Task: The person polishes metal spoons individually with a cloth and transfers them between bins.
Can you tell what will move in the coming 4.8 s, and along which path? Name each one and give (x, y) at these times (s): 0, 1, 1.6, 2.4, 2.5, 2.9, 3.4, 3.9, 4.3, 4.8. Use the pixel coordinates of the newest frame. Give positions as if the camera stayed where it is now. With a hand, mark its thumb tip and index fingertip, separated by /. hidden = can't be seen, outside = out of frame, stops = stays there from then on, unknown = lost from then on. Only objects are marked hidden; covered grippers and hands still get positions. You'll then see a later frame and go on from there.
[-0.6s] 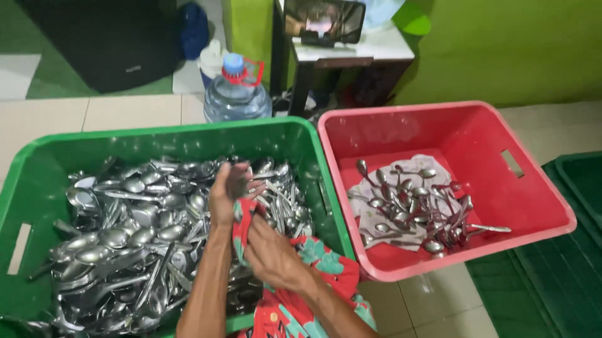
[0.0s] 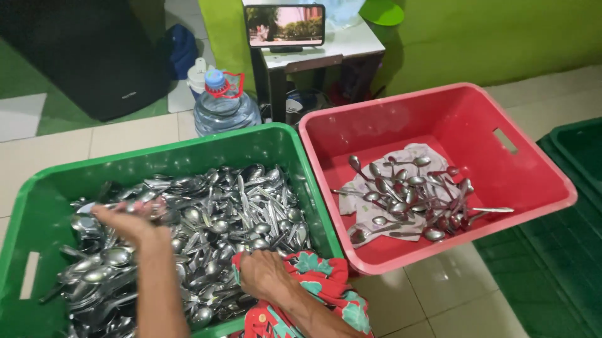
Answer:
red and teal floral cloth: (303, 293) (299, 303) (304, 300) (293, 305) (294, 305) (293, 306) (293, 306) (291, 305) (292, 306) (289, 287)
shiny metal spoon: (150, 208) (474, 196) stops
long metal spoon: hidden hidden (184, 232) (245, 235) (245, 236) (245, 238) (244, 240) (246, 240) (246, 241) (252, 225)
left hand: (100, 204)/(130, 198) (214, 215)/(203, 210) (174, 231)/(162, 230) (233, 245)/(240, 250) (236, 247)/(240, 251) (240, 251)/(243, 254) (237, 249)/(241, 253) (239, 249)/(241, 253) (239, 249)/(242, 254) (237, 251)/(244, 259)
right hand: (249, 271)/(252, 266) (256, 244)/(263, 242) (257, 246)/(261, 243) (262, 224)/(261, 215) (260, 224)/(258, 215) (260, 223)/(258, 216) (256, 231)/(254, 228) (258, 231)/(255, 222) (258, 232)/(254, 223) (290, 196)/(285, 190)

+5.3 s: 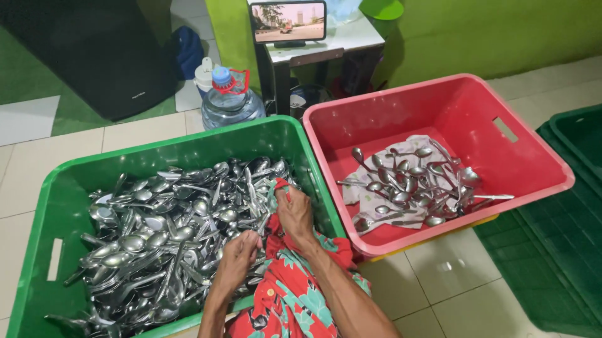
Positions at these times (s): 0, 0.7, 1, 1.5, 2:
long metal spoon: (264, 223) (273, 216) (244, 214) (252, 231) (272, 242)
left hand: (254, 235)/(259, 249) (270, 226)/(269, 223) (237, 213)/(244, 204) (248, 229)/(251, 225) (264, 249)/(266, 250)
right hand: (278, 191)/(279, 198) (283, 197)/(277, 203) (255, 215)/(257, 229) (251, 217)/(247, 216) (284, 191)/(281, 198)

